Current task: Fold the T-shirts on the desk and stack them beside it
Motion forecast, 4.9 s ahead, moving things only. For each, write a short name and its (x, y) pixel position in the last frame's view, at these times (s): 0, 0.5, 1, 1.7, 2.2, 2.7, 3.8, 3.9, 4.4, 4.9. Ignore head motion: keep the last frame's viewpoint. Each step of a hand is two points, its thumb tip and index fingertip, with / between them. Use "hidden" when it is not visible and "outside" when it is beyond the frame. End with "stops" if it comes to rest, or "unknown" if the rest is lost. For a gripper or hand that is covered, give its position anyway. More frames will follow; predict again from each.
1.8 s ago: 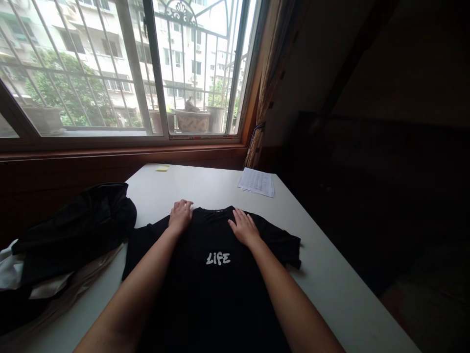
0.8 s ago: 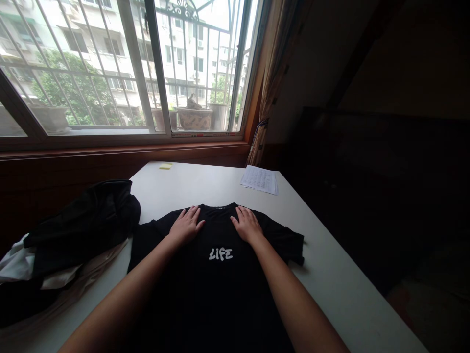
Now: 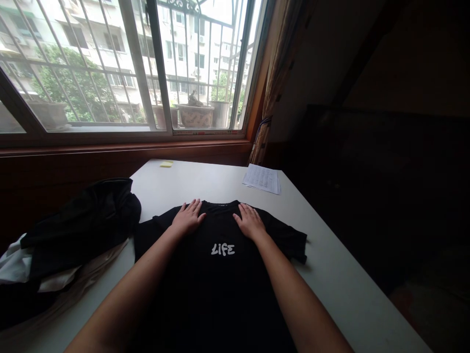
black T-shirt with white LIFE print: (222, 278) (221, 279) (219, 282) (221, 291) (221, 294) (225, 298) (225, 290) stops
right hand: (235, 214)/(241, 205) (231, 222)/(234, 209) (221, 270)/(218, 244) (252, 312)/(241, 277) (291, 266)/(290, 253) (298, 262)/(298, 243) (288, 243)/(283, 230) (289, 242)/(284, 229) (296, 236)/(290, 227) (263, 255)/(258, 240)

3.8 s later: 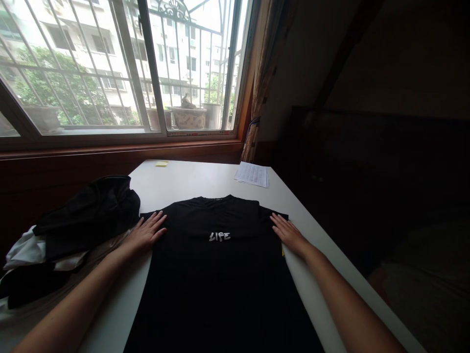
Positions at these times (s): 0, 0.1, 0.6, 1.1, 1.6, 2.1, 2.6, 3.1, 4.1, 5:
black T-shirt with white LIFE print: (219, 270) (219, 269) (219, 268) (219, 268) (217, 261) (215, 252) (214, 251) (213, 254) (214, 248) (214, 260)
left hand: (164, 230)/(166, 216) (164, 227)/(165, 212) (161, 221)/(163, 208) (192, 249)/(194, 231) (191, 224)/(191, 213) (191, 214)/(191, 204) (190, 213)/(191, 202) (188, 234)/(192, 221) (171, 228)/(176, 219) outside/(137, 350)
right hand: (274, 227)/(270, 217) (274, 226)/(270, 216) (281, 221)/(276, 215) (251, 237)/(247, 226) (247, 222)/(247, 213) (243, 211)/(243, 203) (259, 212)/(256, 206) (265, 230)/(261, 221) (267, 229)/(262, 222) outside

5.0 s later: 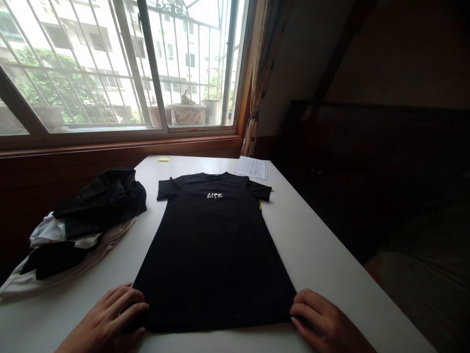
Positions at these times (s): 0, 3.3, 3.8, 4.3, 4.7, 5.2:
black T-shirt with white LIFE print: (214, 240) (220, 246) (222, 246) stops
right hand: (298, 321)/(292, 321) (331, 316)/(319, 312) (292, 249)/(287, 251) (285, 243)/(283, 246) (288, 241)/(288, 244) (282, 233)/(282, 237)

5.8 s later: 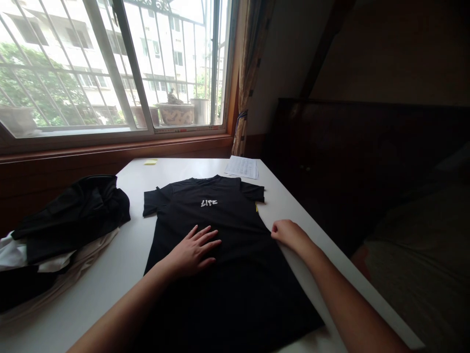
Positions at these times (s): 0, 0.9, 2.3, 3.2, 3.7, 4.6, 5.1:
left hand: (214, 262)/(223, 243) (219, 261)/(218, 263) (221, 264)/(223, 265) (225, 277)/(235, 265) (224, 278)/(234, 266) (225, 268)/(224, 269) (226, 267)/(230, 269)
right hand: (276, 235)/(275, 235) (263, 217)/(263, 219) unknown

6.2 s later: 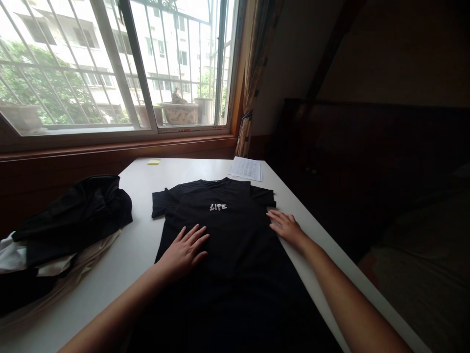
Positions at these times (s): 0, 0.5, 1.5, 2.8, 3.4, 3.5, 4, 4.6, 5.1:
left hand: (206, 255)/(211, 235) (199, 254)/(205, 236) (194, 251)/(198, 231) (166, 229)/(167, 217) stops
right hand: (272, 224)/(266, 214) (279, 234)/(271, 227) (263, 224)/(264, 212) (266, 223)/(268, 212) (271, 222)/(269, 212) (271, 221)/(269, 212) (273, 222)/(270, 213) (279, 222)/(278, 222) (271, 220)/(273, 222)

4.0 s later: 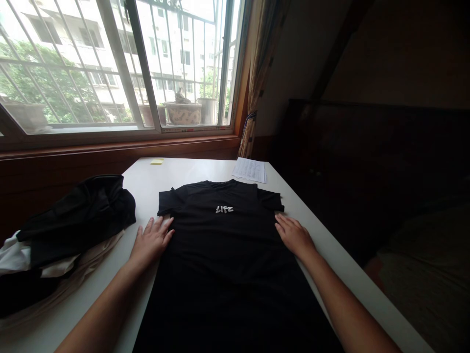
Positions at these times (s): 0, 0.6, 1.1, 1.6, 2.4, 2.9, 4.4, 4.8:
black T-shirt with white LIFE print: (225, 253) (225, 253) (226, 254) (225, 255) (226, 254) (226, 254) (229, 262) (229, 263)
right hand: (278, 225)/(275, 216) (285, 225)/(283, 225) (276, 223)/(278, 225) (279, 222)/(281, 223) (279, 221)/(283, 221) (267, 230)/(265, 219) (318, 282)/(315, 285) (299, 270)/(291, 256)

